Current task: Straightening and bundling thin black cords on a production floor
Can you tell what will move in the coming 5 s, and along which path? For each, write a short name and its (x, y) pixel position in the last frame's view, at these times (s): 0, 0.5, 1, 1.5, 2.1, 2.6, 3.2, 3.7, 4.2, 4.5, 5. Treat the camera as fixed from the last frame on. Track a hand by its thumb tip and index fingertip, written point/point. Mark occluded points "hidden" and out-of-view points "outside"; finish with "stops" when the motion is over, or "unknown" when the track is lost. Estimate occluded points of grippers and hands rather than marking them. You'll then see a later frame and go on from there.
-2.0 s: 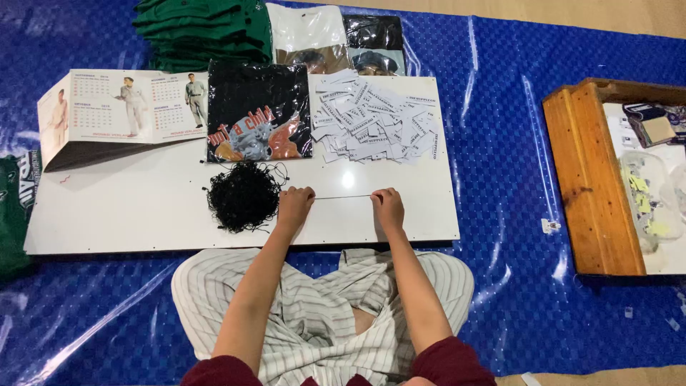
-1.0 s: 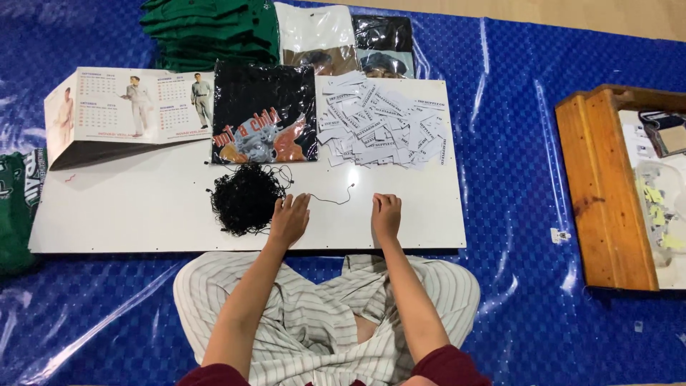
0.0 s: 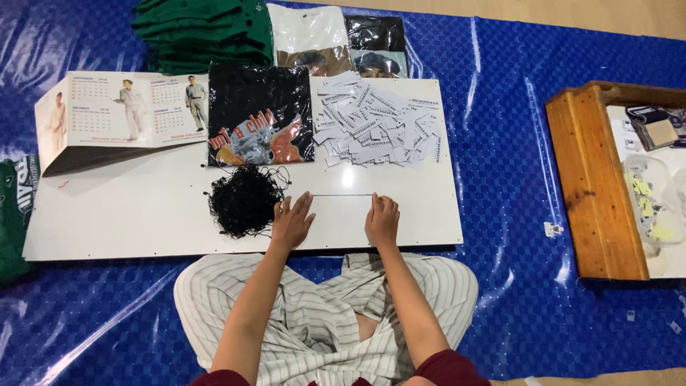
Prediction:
thin black cord: hidden hidden hidden hidden hidden (330, 236) (346, 229) (334, 240) (337, 238) (338, 241) (339, 220)
left hand: (314, 215)/(310, 197) (315, 215)/(312, 197) (291, 198)/(297, 188) (278, 197)/(280, 198) (301, 215)/(304, 212) (334, 238)/(332, 232) (327, 230)/(326, 228) (334, 244)/(334, 237) (335, 242)/(338, 239) (336, 245)/(339, 241) (309, 216)/(312, 215)
right hand: (373, 208)/(374, 194) (370, 209)/(372, 192) (371, 210)/(374, 192) (373, 209)/(375, 192) (375, 212)/(377, 197) (335, 236)/(333, 232) (366, 225)/(363, 226) (334, 241)/(338, 240) (337, 236)/(336, 240) (337, 242)/(337, 242) (366, 225)/(367, 226)

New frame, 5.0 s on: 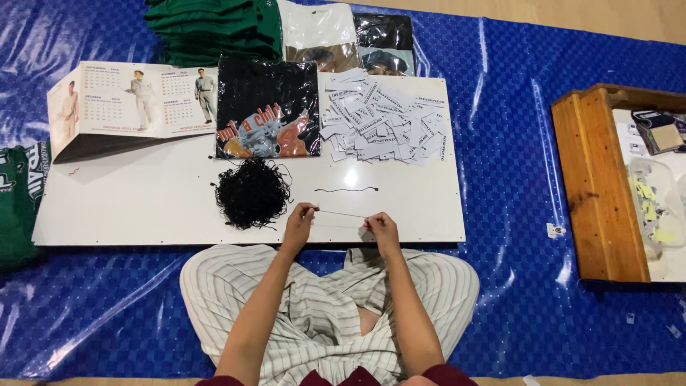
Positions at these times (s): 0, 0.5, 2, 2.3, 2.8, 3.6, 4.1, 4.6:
thin black cord: (342, 213) (343, 210) (345, 196) (346, 198) (345, 195) stops
left hand: (312, 208)/(316, 207) (308, 205)/(310, 202) (318, 205)/(317, 197) (323, 218)/(320, 203) (320, 217)/(316, 199) (316, 212)/(315, 196) (284, 199)/(282, 196) (283, 200)/(284, 197)
right hand: (368, 219)/(369, 220) (374, 215)/(373, 213) (377, 201)/(378, 194) (375, 203)/(373, 196) stops

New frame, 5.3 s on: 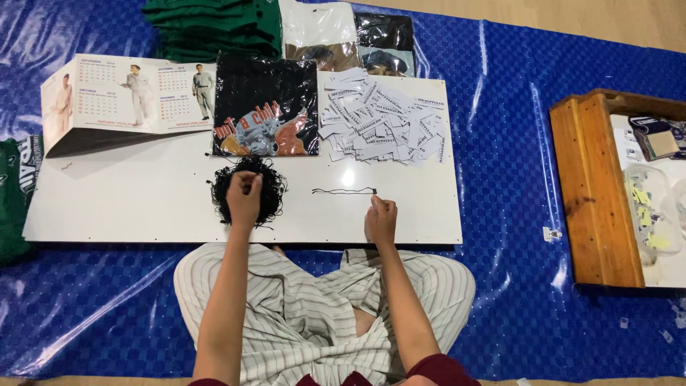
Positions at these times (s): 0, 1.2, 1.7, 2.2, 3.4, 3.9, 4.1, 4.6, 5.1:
thin black cord: hidden (309, 219) (319, 217) (324, 213) (343, 209) (344, 198) stops
left hand: (258, 176)/(254, 175) (314, 220)/(312, 216) (310, 219)/(310, 217) (287, 209)/(285, 208) (311, 219)/(311, 204) (317, 212)/(312, 194) (318, 212)/(311, 193) (317, 212)/(311, 193) (301, 207)/(299, 192)
right hand: (372, 210)/(373, 196) (321, 220)/(322, 207) (339, 213)/(337, 213) (366, 217)/(362, 217) (377, 213)/(376, 212) (377, 201)/(377, 200) (375, 200)/(377, 199) (374, 201)/(378, 197) (375, 211)/(377, 204)

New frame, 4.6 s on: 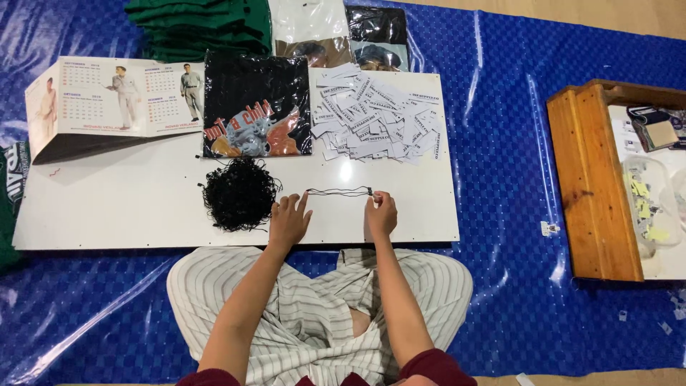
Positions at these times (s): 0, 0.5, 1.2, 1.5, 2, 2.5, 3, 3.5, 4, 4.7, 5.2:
thin black cord: hidden hidden hidden hidden hidden hidden hidden (296, 231) (309, 236) (336, 208) (341, 198)
left hand: (312, 212)/(306, 193) (296, 208)/(293, 193) (200, 187)/(205, 182) (205, 185)/(227, 174) (243, 193)/(231, 185) (251, 195)/(243, 195) (237, 186)/(234, 182) (312, 230)/(311, 226) (323, 239)/(324, 237) (303, 209)/(301, 208) (311, 199)/(308, 199)
right hand: (370, 200)/(374, 196) (372, 209)/(373, 202) (374, 213)/(374, 205) (375, 213)/(375, 205) (373, 213)/(374, 205) (373, 214)/(373, 206) (373, 215)/(373, 207) (353, 224)/(352, 213) (327, 237)/(327, 232) (368, 206)/(372, 204) (375, 195)/(376, 193)

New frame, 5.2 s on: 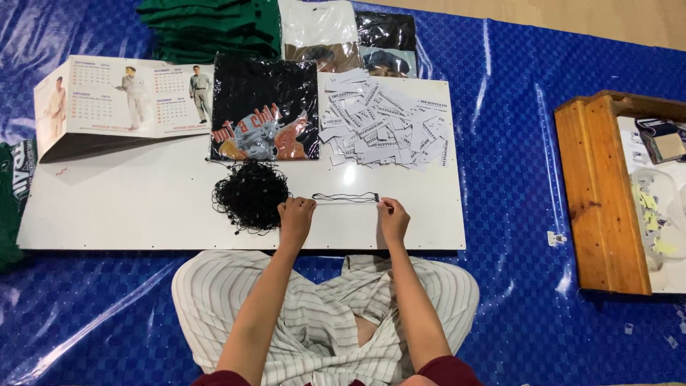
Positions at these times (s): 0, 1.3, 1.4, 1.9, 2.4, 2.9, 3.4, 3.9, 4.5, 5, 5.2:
left hand: (316, 204)/(313, 204) (314, 202)/(311, 200) (314, 203)/(311, 199) (327, 202)/(330, 191) (326, 200)/(324, 199) stops
right hand: (381, 202)/(382, 199) (382, 202)/(383, 199) (382, 202)/(384, 198) (370, 205)/(374, 187) (374, 200)/(373, 195) stops

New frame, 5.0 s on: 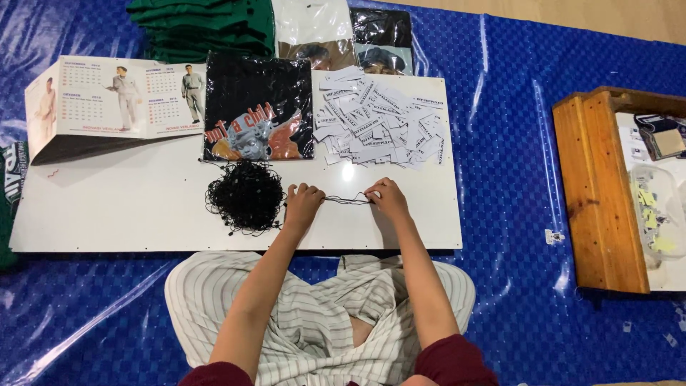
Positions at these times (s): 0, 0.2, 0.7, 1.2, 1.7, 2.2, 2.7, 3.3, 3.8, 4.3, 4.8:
thin black cord: hidden hidden hidden hidden hidden hidden hidden hidden (311, 243) (318, 246) (327, 228)
left hand: (322, 199)/(320, 198) (321, 199)/(319, 198) (321, 199)/(321, 199) (314, 201)/(314, 196) (274, 224)/(272, 199) (279, 222)/(276, 211) (281, 212)/(279, 211) (219, 199)/(228, 190) (319, 245)/(322, 245) (319, 249)/(321, 249) (307, 231)/(307, 233)
right hand: (367, 194)/(367, 192) (372, 195)/(372, 194) (376, 197)/(373, 196) (372, 204)/(372, 197) (372, 217)/(377, 200) (373, 219)/(378, 208) (372, 218)/(374, 211) (377, 215)/(380, 210) (324, 249)/(324, 239) (315, 255)/(316, 245) (349, 230)/(348, 226)

